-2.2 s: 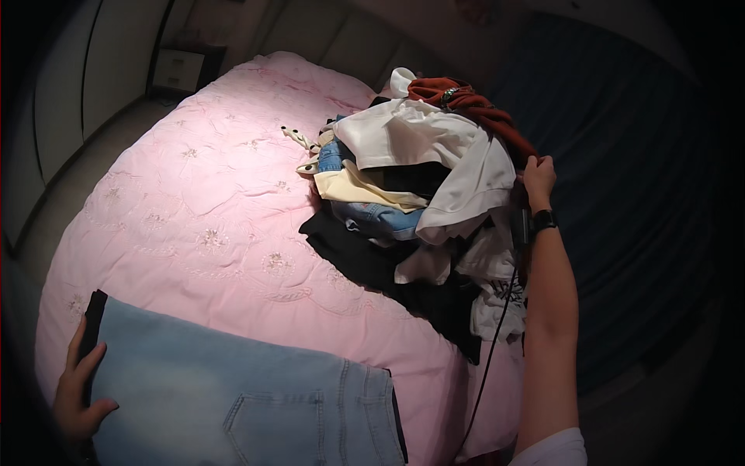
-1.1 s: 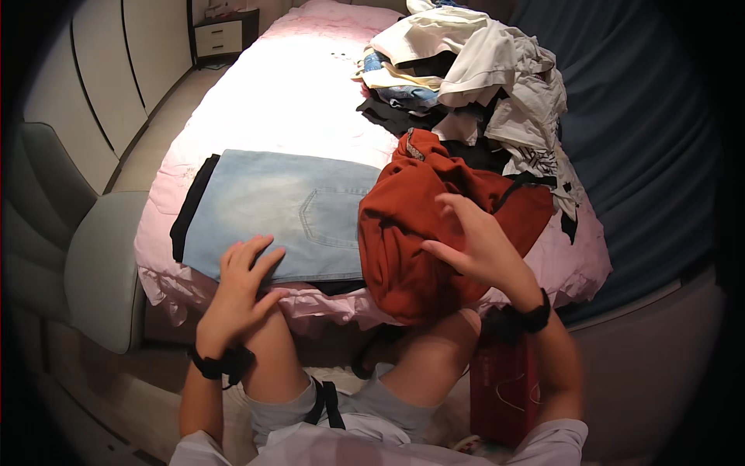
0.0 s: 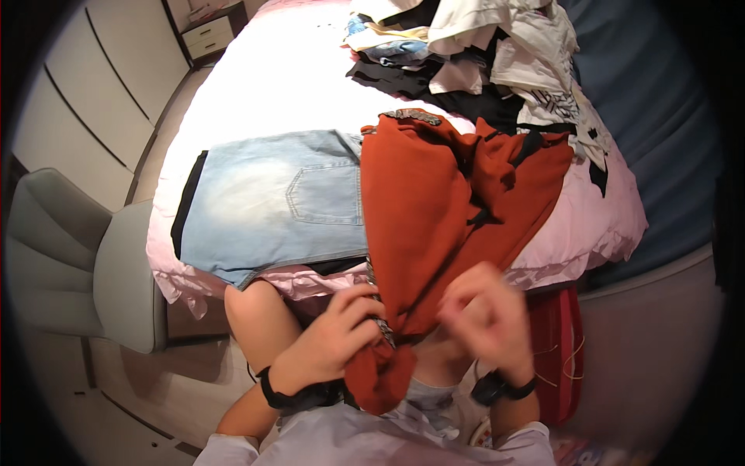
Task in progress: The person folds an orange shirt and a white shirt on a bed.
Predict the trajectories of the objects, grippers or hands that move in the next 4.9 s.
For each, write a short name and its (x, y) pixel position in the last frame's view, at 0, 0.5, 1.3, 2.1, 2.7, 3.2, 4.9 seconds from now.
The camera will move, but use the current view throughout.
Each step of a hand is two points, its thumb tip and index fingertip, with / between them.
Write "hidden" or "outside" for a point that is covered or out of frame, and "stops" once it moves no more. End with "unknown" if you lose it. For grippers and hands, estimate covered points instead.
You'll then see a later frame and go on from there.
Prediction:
orange shirt with silver neckline trim: (442, 221) (430, 197) (477, 262) (484, 275) (509, 320) (595, 190) outside
left hand: (377, 347)/(372, 338) (389, 378)/(380, 370) (383, 382)/(391, 365) (412, 319)/(399, 301) (338, 349)/(305, 334) unknown
right hand: (444, 311)/(452, 305) (482, 106)/(487, 100) (542, 326)/(538, 318) (547, 327)/(558, 314) (619, 344)/(632, 327) unknown

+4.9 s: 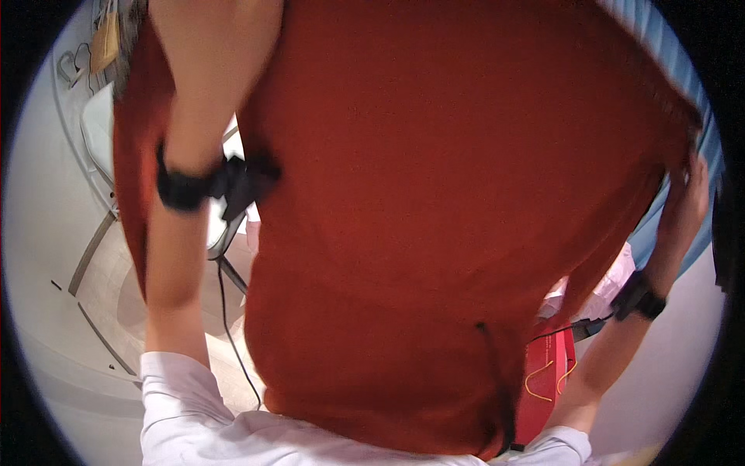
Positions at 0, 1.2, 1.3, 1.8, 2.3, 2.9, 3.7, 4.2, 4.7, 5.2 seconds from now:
orange shirt with silver neckline trim: (419, 221) (399, 224) (397, 221) (393, 232) (401, 228) (415, 245) (427, 258) (454, 212) (404, 243) (384, 274)
left hand: outside (345, 171)/(333, 156) (369, 163)/(351, 161) (368, 154)/(363, 157) (378, 164)/(376, 150) (455, 215)/(463, 187) (455, 212)/(460, 187) (462, 149)/(467, 175) (397, 185)/(394, 191) (357, 179)/(349, 179)
right hand: (690, 160)/(688, 141) (476, 196)/(483, 191) (464, 188)/(470, 180) (458, 180)/(460, 178) (474, 186)/(482, 176) (516, 243)/(516, 242) (590, 303)/(585, 296) (546, 139)/(537, 132) (491, 221)/(490, 215) (513, 225)/(513, 222)

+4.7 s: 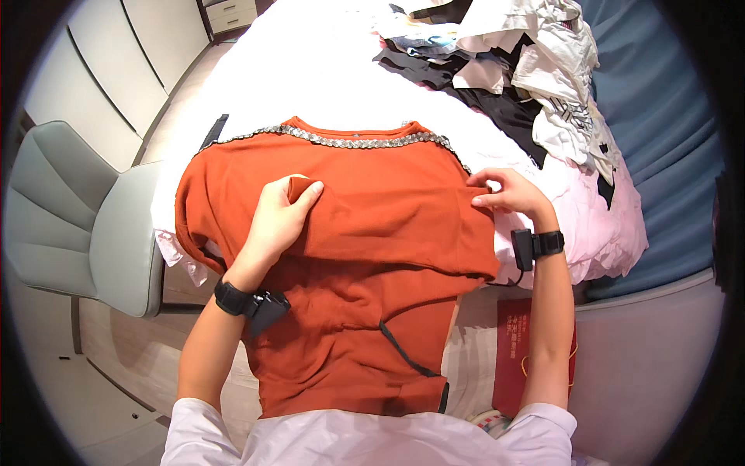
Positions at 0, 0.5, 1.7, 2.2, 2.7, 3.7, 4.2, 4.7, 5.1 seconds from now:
orange shirt with silver neckline trim: (349, 262) (344, 269) (292, 257) (347, 278) (327, 255) (311, 238) (323, 240) (342, 271) (330, 305)
left hand: (322, 185)/(321, 190) (256, 199)/(246, 201) (82, 293)/(79, 275) (336, 219)/(350, 216) (195, 188)/(224, 167) (225, 170)/(227, 167) (213, 174)/(201, 158) (244, 322)/(243, 307) (236, 337)/(236, 320)
right hand: (477, 201)/(475, 188) (508, 196)/(508, 189) (528, 183)/(518, 183) (515, 182)/(509, 184) (502, 187)/(501, 187) (428, 222)/(426, 201) (444, 248)/(458, 221) (430, 336)/(457, 319) (460, 348)/(455, 330)

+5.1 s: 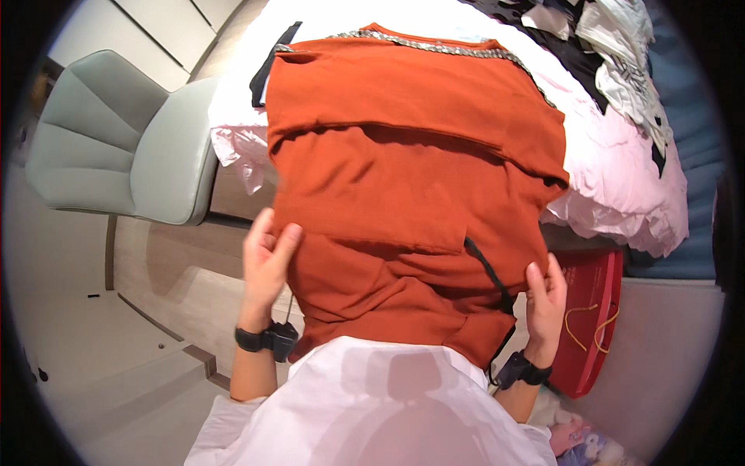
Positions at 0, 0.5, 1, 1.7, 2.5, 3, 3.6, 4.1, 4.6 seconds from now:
orange shirt with silver neckline trim: (407, 192) (414, 189) (418, 194) (512, 209) (418, 194) (409, 190) (400, 108) (407, 97) (413, 109)
left hand: (297, 224)/(298, 208) (295, 238)/(289, 230) (381, 245)/(380, 230) (497, 269)/(483, 270) (297, 238)/(280, 226) (293, 283)/(296, 272) (207, 65)/(228, 70) (299, 28)/(307, 35) (305, 17)/(310, 27)
right hand: (531, 262)/(526, 245) (498, 292)/(517, 271) (519, 312)/(518, 299) (568, 379)/(568, 372) (494, 289)/(505, 278) (499, 310)/(501, 302) (644, 150)/(611, 140) (563, 94)/(550, 95) (547, 74)/(538, 73)

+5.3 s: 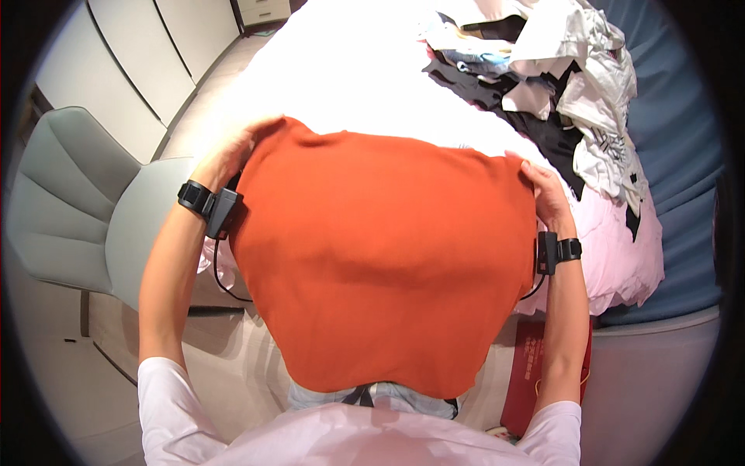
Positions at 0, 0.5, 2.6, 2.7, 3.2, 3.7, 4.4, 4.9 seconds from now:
orange shirt with silver neckline trim: (384, 256) (380, 253) (372, 243) (372, 217) (367, 212) (364, 216) (381, 212) (376, 216)
left hand: (282, 119)/(289, 132) (287, 134)/(278, 145) (115, 226)/(166, 183) (152, 170)/(209, 148) (224, 178)/(225, 167) (247, 155)/(241, 151) (253, 149)/(248, 149) (263, 132)/(260, 137)
right hand: (521, 166)/(510, 163) (514, 174)/(507, 182) (641, 280)/(607, 239) (614, 224)/(574, 200) (533, 209)/(531, 202) (525, 185)/(523, 176) (526, 172)/(517, 169) (533, 183)/(529, 184)

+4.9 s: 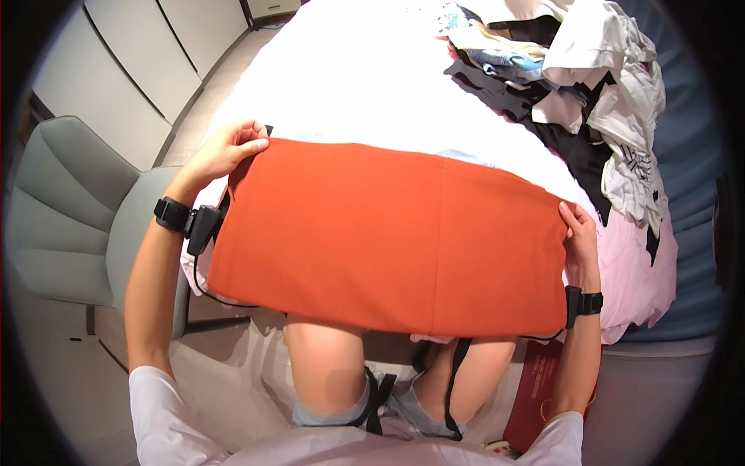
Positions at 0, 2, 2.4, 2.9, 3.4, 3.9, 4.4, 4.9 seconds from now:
orange shirt with silver neckline trim: (390, 239) (397, 238) (393, 232) (419, 66) (400, 144) (397, 138) (382, 178) (387, 213)
left hand: (264, 140)/(260, 146) (264, 286)/(268, 244) (240, 238)/(258, 218) (194, 22)/(225, 7) (191, 122)/(218, 103) (184, 64)/(211, 52) (202, 189)/(228, 164) (221, 253)/(241, 221)
right hand: (560, 204)/(555, 204) (530, 319)/(543, 277) (557, 283)/(550, 257) (640, 125)/(627, 96) (607, 166)/(596, 139) (630, 123)/(616, 101) (584, 231)/(572, 204) (539, 288)/(536, 252)

